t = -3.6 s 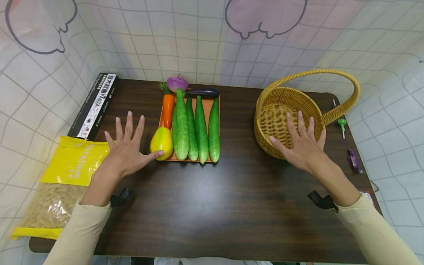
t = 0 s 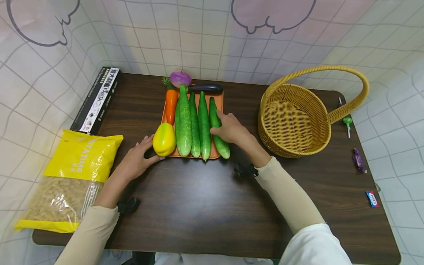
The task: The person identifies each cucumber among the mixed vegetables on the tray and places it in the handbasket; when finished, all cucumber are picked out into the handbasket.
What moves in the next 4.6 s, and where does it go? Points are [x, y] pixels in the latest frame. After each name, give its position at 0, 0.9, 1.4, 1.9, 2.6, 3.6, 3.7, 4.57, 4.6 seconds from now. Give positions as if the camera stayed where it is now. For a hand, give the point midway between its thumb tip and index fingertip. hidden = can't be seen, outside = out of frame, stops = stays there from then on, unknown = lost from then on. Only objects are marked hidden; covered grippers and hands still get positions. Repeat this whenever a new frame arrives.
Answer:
green cucumber: [217, 127] [258, 158] [296, 156] [288, 131] [279, 127] [286, 127] stops
right hand: [213, 120] [255, 144] [292, 143] [281, 119] [273, 115] [222, 119] [215, 120] [200, 120] [200, 120]

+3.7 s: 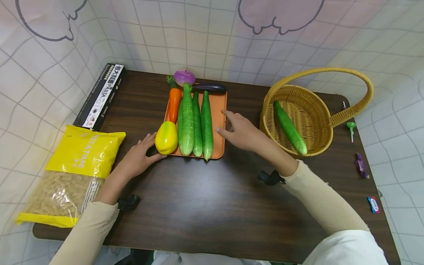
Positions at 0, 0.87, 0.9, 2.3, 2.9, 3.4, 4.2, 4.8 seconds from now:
green cucumber: [207, 126] [207, 125] [207, 125] [237, 145] [292, 159] [296, 128] [282, 131] [287, 132]
right hand: [218, 119] [203, 119] [203, 119] [233, 139] [288, 154] [288, 121] [275, 121] [259, 127]

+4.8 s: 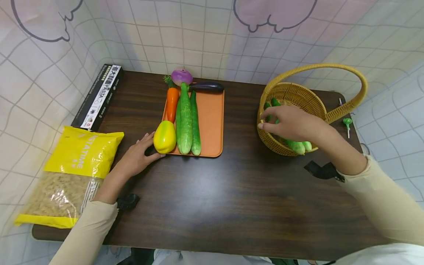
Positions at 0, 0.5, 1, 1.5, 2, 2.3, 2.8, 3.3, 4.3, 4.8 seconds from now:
light green cucumber: [185, 119] [185, 119] [185, 119] [186, 118] [186, 119] [191, 119] [222, 134] [274, 157] [302, 121] [302, 124]
right hand: [256, 124] [203, 118] [181, 113] [183, 114] [184, 115] [190, 116] [221, 131] [272, 152] [295, 118] [289, 113]

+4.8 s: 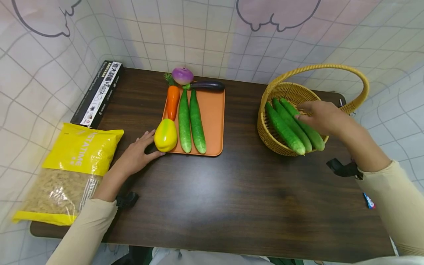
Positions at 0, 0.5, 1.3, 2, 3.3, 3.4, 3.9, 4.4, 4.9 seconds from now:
green cucumber: [196, 122] [196, 122] [196, 122] [195, 122] [215, 135] [223, 139] [276, 150] [319, 130] [312, 118]
right hand: [290, 113] [239, 118] [192, 117] [191, 115] [212, 130] [220, 134] [272, 144] [308, 121] [305, 114]

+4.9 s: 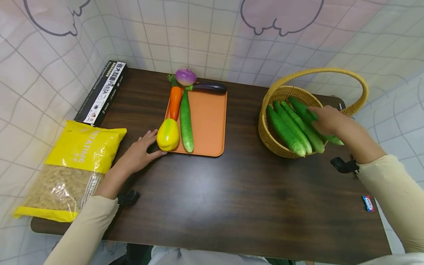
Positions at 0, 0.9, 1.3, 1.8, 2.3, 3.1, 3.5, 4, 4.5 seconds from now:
green cucumber: [313, 120] [323, 119] stops
green cucumber: [186, 121] [186, 121] [186, 121] [185, 121] [191, 125] [233, 140] [267, 156] [290, 154] [290, 133]
right hand: [305, 116] [228, 122] [198, 116] [183, 114] [189, 118] [229, 134] [261, 148] [282, 146] [280, 126]

